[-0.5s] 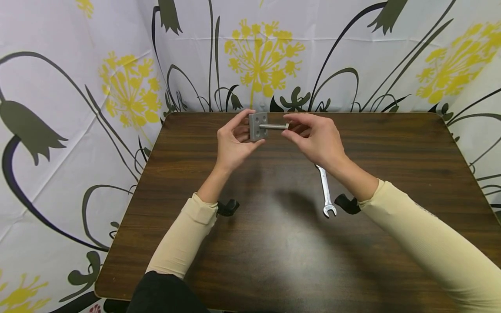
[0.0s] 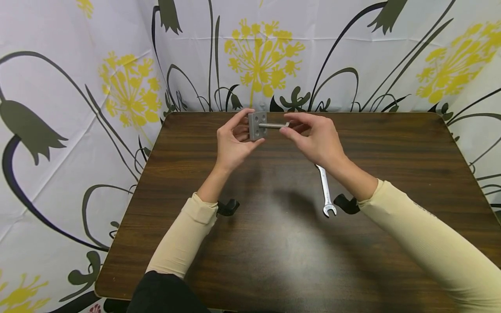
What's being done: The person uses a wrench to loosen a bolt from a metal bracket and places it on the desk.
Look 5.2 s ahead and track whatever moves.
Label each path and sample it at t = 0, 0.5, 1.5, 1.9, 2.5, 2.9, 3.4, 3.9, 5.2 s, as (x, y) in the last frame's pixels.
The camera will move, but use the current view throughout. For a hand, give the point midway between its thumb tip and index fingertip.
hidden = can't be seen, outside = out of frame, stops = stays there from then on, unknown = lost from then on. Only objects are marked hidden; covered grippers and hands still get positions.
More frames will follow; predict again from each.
square metal bracket with holes: (258, 125) (257, 125) (259, 126) (259, 127) (260, 126) (258, 126) (257, 127) (259, 134) (272, 174)
silver metal bolt: (274, 126) (273, 126) (275, 128) (275, 128) (275, 128) (273, 129) (277, 131) (294, 136) (300, 175)
left hand: (250, 127) (249, 127) (251, 128) (252, 128) (251, 129) (250, 128) (249, 129) (249, 137) (263, 174)
right hand: (273, 126) (273, 127) (273, 131) (274, 131) (275, 131) (274, 131) (277, 133) (285, 143) (289, 186)

